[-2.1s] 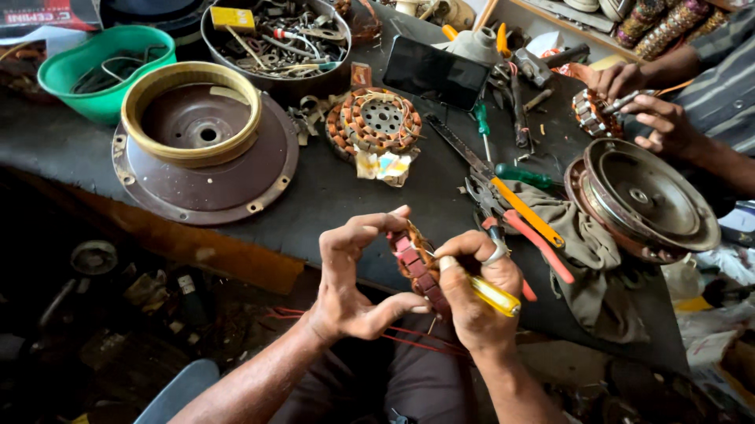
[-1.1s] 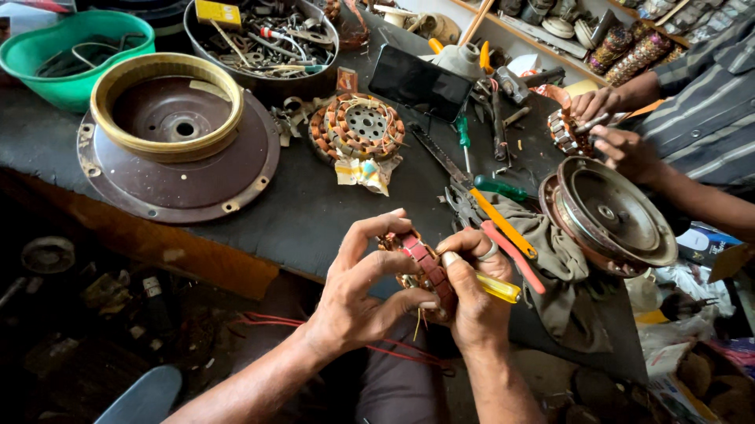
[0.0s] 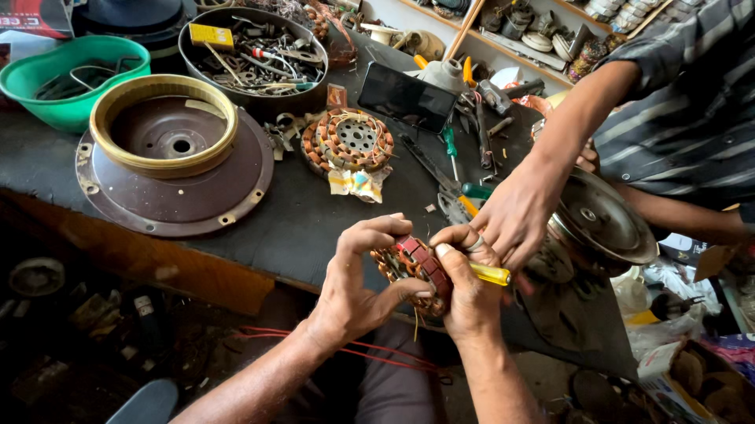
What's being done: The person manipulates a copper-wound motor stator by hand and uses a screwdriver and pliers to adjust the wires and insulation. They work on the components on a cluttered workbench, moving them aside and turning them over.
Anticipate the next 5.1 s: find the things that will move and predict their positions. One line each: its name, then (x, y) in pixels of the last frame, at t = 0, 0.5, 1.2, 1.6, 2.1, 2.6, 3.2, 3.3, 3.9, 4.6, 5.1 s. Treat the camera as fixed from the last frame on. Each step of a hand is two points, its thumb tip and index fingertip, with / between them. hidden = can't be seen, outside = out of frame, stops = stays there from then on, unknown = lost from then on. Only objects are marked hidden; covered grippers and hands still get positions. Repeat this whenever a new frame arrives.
copper-wound stator with red rim: (414, 274) (411, 272) (412, 272) (414, 273) (416, 278) (422, 280) (421, 283) (423, 281) (423, 284) (377, 278) (376, 277)
yellow-handled screwdriver: (478, 271) (481, 271) (473, 271) (455, 265) (464, 260) (473, 250) (469, 244) (482, 238) (484, 284) (431, 303) (433, 300)
left hand: (427, 289)/(387, 241) (426, 286)/(374, 229) (421, 294)/(375, 236) (419, 299)/(371, 240) (426, 304)/(379, 243) (432, 309)/(386, 241) (434, 309)/(387, 241) (433, 311)/(387, 242) (428, 311)/(378, 240) (378, 315)/(329, 240) (379, 316)/(330, 240)
right hand: (443, 249)/(439, 245) (447, 248)/(445, 243) (440, 244)/(437, 241) (417, 259)/(415, 246) (429, 238)/(426, 243) (429, 228)/(436, 233) (422, 225)/(429, 228) (435, 212)/(437, 216) (442, 272)/(442, 277) (394, 280)/(397, 280) (396, 285)/(397, 284)

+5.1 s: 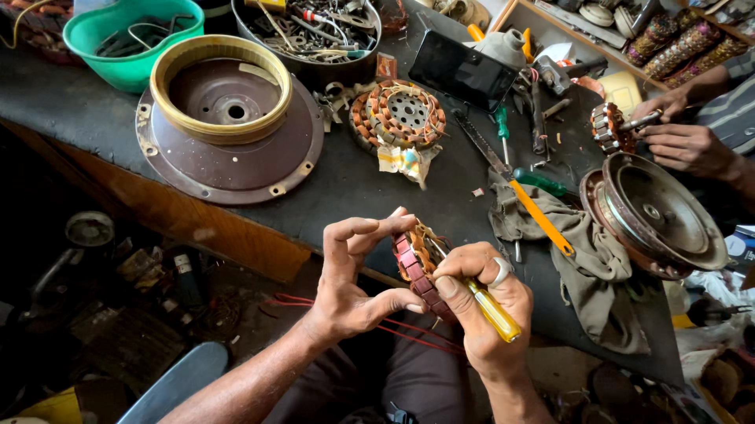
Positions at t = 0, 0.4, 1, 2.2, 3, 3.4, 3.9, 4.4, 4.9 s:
copper-wound stator with red rim: (422, 269) (422, 269) (431, 273) (431, 277) (435, 278) (435, 279) (440, 281) (449, 270) (453, 271)
yellow-handled screwdriver: (483, 299) (477, 310) (494, 285) (520, 261) (548, 258) (502, 286) (497, 279) (569, 271) (558, 306)
left hand: (422, 310)/(377, 226) (419, 313)/(376, 229) (421, 313)/(377, 229) (426, 316)/(381, 236) (431, 318)/(383, 239) (437, 317)/(388, 242) (446, 321)/(391, 245) (463, 297)/(408, 249) (475, 308)/(413, 269)
right hand: (443, 279)/(444, 278) (436, 285)/(436, 285) (460, 274)/(471, 253) (482, 272)/(523, 233) (513, 259)/(546, 228) (465, 298)/(461, 279) (470, 277)/(463, 281) (543, 273)/(524, 250) (532, 303)/(558, 281)

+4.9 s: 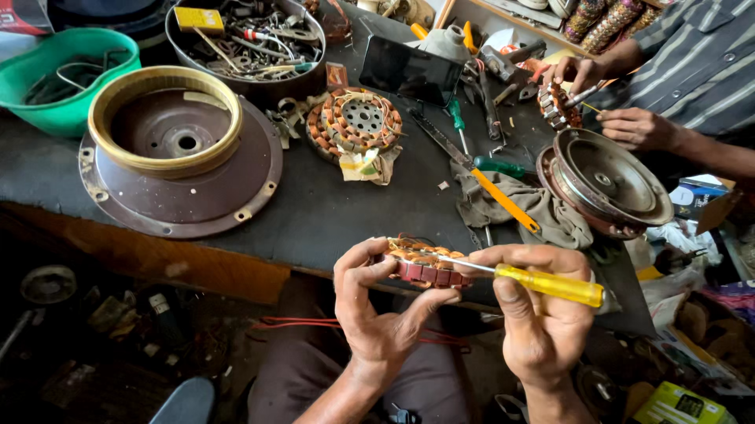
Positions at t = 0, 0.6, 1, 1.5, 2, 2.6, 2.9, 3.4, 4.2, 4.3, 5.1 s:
yellow-handled screwdriver: (528, 279) (527, 300) (516, 299) (512, 300) (523, 305) (513, 299) (506, 305) (511, 286) (489, 307) (490, 310) (508, 297)
left hand: (454, 294)/(388, 268) (448, 299)/(384, 272) (444, 301)/(381, 275) (448, 302)/(383, 275) (445, 300)/(384, 275) (444, 302)/(382, 275) (442, 301)/(382, 273) (447, 306)/(383, 276) (453, 305)/(390, 270) (454, 305)/(392, 270) (467, 301)/(419, 271)
right hand: (504, 281)/(525, 255) (499, 296)/(524, 280) (489, 297)/(515, 279) (485, 299)/(508, 282) (495, 296)/(523, 286) (488, 298)/(509, 283) (478, 302)/(500, 291) (481, 265)/(468, 249) (453, 280)/(457, 277) (456, 279)/(458, 280) (474, 267)/(468, 273)

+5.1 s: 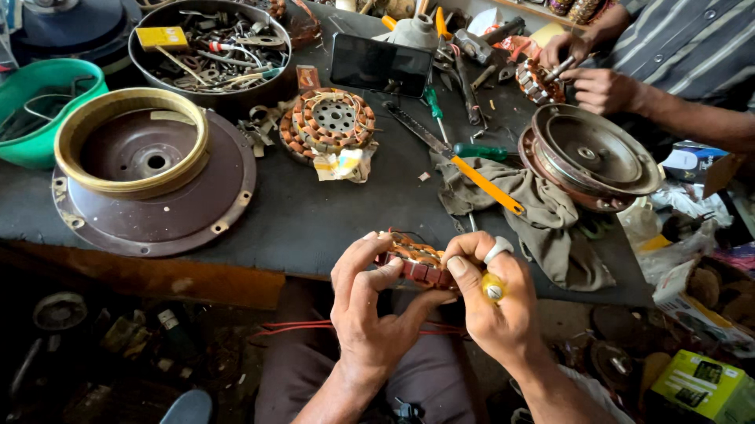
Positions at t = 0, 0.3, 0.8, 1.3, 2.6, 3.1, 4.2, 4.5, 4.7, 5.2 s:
copper-wound stator with red rim: (420, 263) (419, 261) (423, 261) (418, 261) (415, 243) (416, 236) (403, 227) (422, 254) (413, 246) (399, 232)
yellow-handled screwdriver: (491, 285) (494, 290) (497, 281) (472, 270) (488, 257) (462, 188) hidden hidden hidden (468, 195)
left hand: (450, 293)/(395, 267) (447, 290)/(392, 262) (448, 291)/(395, 262) (445, 294)/(390, 262) (446, 261)/(363, 233) (435, 249)/(383, 228) (401, 237)/(389, 218) (425, 255)/(408, 247) (418, 248)/(405, 244) (383, 221)/(359, 200)
right hand: (454, 258)/(450, 264) (454, 262)/(452, 266) (460, 256)/(453, 262) (445, 247)/(444, 253) (467, 260)/(481, 226) (459, 193)/(468, 180) (414, 176)/(413, 167) (432, 193)/(433, 180) (426, 185)/(429, 175) (463, 196)/(466, 186)

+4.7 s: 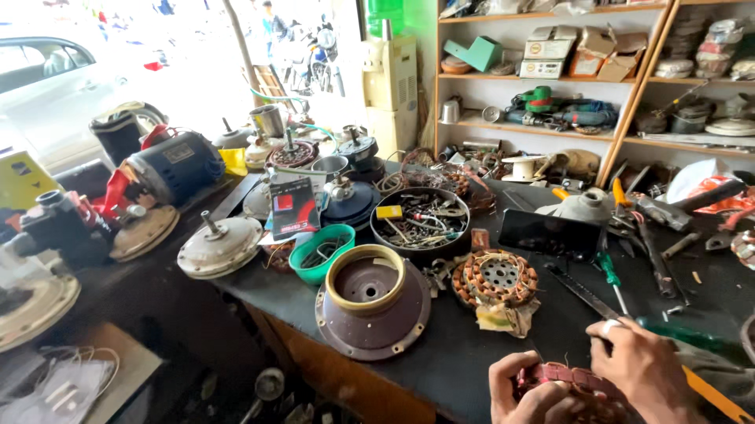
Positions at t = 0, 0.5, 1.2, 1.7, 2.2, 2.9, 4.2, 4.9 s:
copper-wound stator with red rim: (570, 393) (554, 375) (572, 389) (567, 393) (569, 395) (580, 395) (600, 392) (586, 393)
left hand: (576, 398)/(560, 388) (538, 360)/(516, 337) (567, 404)/(563, 396) (574, 412)/(565, 407) (573, 411)/(566, 407) (585, 416)/(584, 408) (598, 409)/(600, 400) (591, 415)/(571, 394)
right hand: (589, 337)/(593, 328) (627, 355)/(629, 345) outside (598, 416)/(598, 414) outside/(592, 421) (616, 421)/(599, 406) (628, 410)/(621, 391) (610, 413)/(626, 393)

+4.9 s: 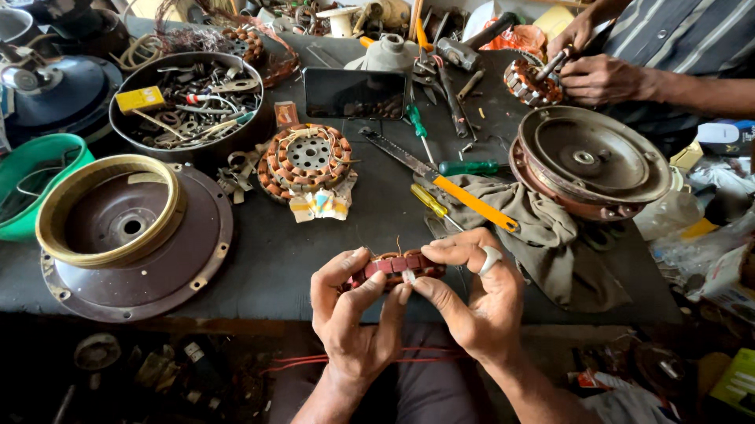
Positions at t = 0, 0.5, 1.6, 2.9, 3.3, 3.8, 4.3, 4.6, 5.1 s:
copper-wound stator with red rim: (395, 270) (389, 278) (397, 289) (387, 258) (381, 253) (380, 248) (385, 247) stops
left hand: (403, 286)/(381, 277) (405, 294)/(382, 290) (408, 324)/(383, 315) (393, 262)/(353, 230) (396, 257)/(348, 230) (398, 256)/(354, 230) (396, 254)/(351, 231) (399, 255)/(351, 234) (398, 258)/(349, 238)
right hand: (417, 282)/(429, 257) (416, 285)/(431, 270) (419, 306)/(432, 280) (411, 269)/(422, 243) (398, 249)/(402, 235) (397, 244)/(399, 236) (396, 244)/(405, 241) (391, 247)/(401, 242) (381, 258)/(390, 253)

